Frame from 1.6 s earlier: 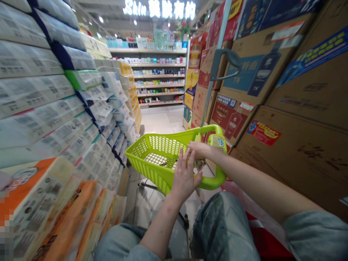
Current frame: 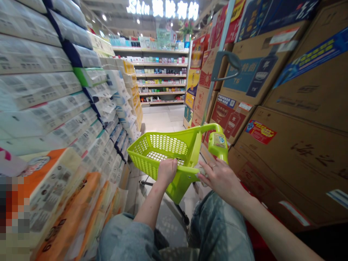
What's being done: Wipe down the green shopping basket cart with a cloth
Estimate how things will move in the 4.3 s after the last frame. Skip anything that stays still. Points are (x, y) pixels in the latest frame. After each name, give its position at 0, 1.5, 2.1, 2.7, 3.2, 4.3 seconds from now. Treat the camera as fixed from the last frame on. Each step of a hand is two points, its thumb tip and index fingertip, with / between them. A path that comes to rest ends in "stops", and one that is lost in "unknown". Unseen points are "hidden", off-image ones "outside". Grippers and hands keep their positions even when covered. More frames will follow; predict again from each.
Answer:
green shopping basket cart: (173, 156) (166, 159) (165, 157) stops
patterned grey-white cloth: (200, 170) (211, 152) (212, 141) (212, 137) (200, 158) (193, 159)
left hand: (175, 159)/(174, 169) (184, 157)/(183, 164) (187, 159)/(185, 163) (179, 162)/(176, 167) (182, 160)/(178, 164) (182, 159)/(179, 163)
right hand: (199, 174)/(199, 164) (209, 158)/(209, 149) (212, 141)/(212, 140) (216, 142)/(218, 134) (197, 162)/(200, 156) (189, 167)/(186, 158)

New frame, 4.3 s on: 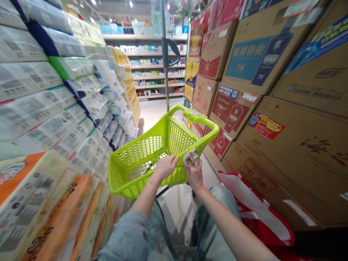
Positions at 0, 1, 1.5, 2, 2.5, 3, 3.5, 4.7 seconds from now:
patterned grey-white cloth: (190, 157) (181, 161) (212, 135) (194, 146) (191, 147) (174, 160) (195, 146) (189, 165)
left hand: (178, 158)/(175, 163) (173, 154)/(176, 163) (171, 153)/(177, 160) unknown
right hand: (186, 167)/(183, 157) (183, 168)/(178, 161) (207, 143)/(207, 136) (190, 156)/(188, 142) (191, 151)/(187, 146) (176, 163)/(172, 156) (199, 146)/(192, 142) (191, 166)/(188, 166)

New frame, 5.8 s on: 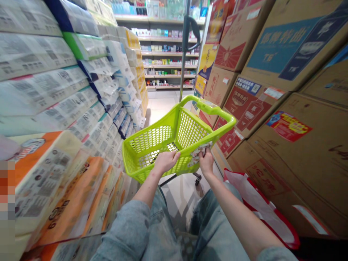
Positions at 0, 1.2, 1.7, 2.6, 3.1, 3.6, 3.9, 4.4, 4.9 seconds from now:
patterned grey-white cloth: (200, 152) (199, 160) (202, 159) (208, 157) (199, 171) (199, 163) (210, 142) (177, 151) (189, 161)
left hand: (179, 154)/(174, 159) (179, 154)/(174, 160) (178, 156)/(172, 161) (178, 157)/(172, 162) (178, 157)/(172, 163) (179, 157)/(174, 162) (177, 160)/(174, 162) (172, 155)/(170, 141) (185, 158)/(185, 149)
right hand: (200, 152)/(200, 149) (201, 157)/(200, 158) unknown

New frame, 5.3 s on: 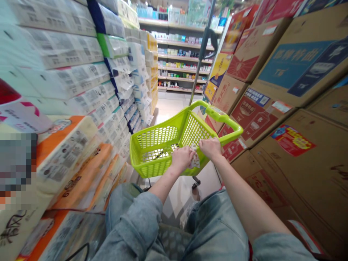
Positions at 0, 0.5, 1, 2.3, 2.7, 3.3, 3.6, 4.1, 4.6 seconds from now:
green shopping basket cart: (178, 143) (182, 143) (184, 143) (185, 147) stops
patterned grey-white cloth: (193, 159) (184, 160) (145, 172) (155, 169) (166, 167) (149, 169) (147, 169) (141, 165) (139, 163)
left hand: (195, 153)/(189, 153) (181, 158)/(180, 157) (141, 169)/(142, 165) (148, 169)/(149, 168) (161, 168)/(163, 164) (140, 175)/(141, 162) (138, 174)/(138, 162) (137, 164)/(141, 165) (138, 163)/(140, 163)
right hand: (201, 142)/(203, 146) (202, 143)/(204, 148) (202, 143)/(203, 149) (200, 146)/(204, 150) (186, 152)/(192, 155) (187, 152)/(192, 155) stops

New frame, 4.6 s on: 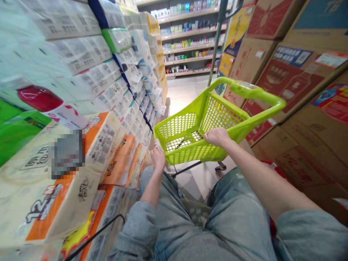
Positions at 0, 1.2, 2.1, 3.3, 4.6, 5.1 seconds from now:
patterned grey-white cloth: (159, 149) (175, 168) (174, 157) (181, 163) (180, 158) (184, 157)
left hand: (158, 148)/(160, 149) (170, 163)/(171, 165) (174, 160)/(175, 158) (174, 159)/(175, 157) (178, 159)/(181, 160) (182, 160)/(184, 161)

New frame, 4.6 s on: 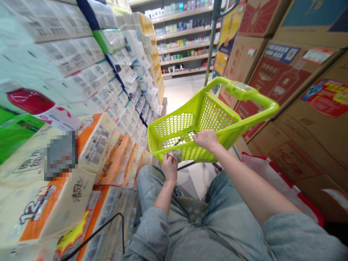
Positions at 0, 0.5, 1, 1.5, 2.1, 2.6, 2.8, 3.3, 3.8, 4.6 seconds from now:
green shopping basket cart: (197, 126) (197, 126) (196, 127) (194, 127) (192, 126) (190, 127) stops
patterned grey-white cloth: (175, 156) (179, 155) (182, 158) (181, 154) (182, 155) (187, 157) (188, 153) (191, 153) (194, 156) (182, 158)
left hand: (173, 158)/(176, 158) (177, 158)/(179, 159) (180, 162)/(181, 161) (180, 158)/(180, 156) (180, 160)/(180, 159) (185, 160)/(185, 159) (187, 156)/(186, 153) (189, 156)/(190, 155) (193, 159)/(193, 157) (179, 159)/(181, 160)
right hand: (195, 134)/(199, 138) (195, 134)/(198, 138) (193, 136)/(195, 140) (190, 137)/(193, 140) (196, 131)/(206, 133) (203, 128)/(211, 130) (201, 129)/(209, 131) (200, 128)/(207, 131) (199, 128)/(205, 130) (201, 128)/(208, 131)

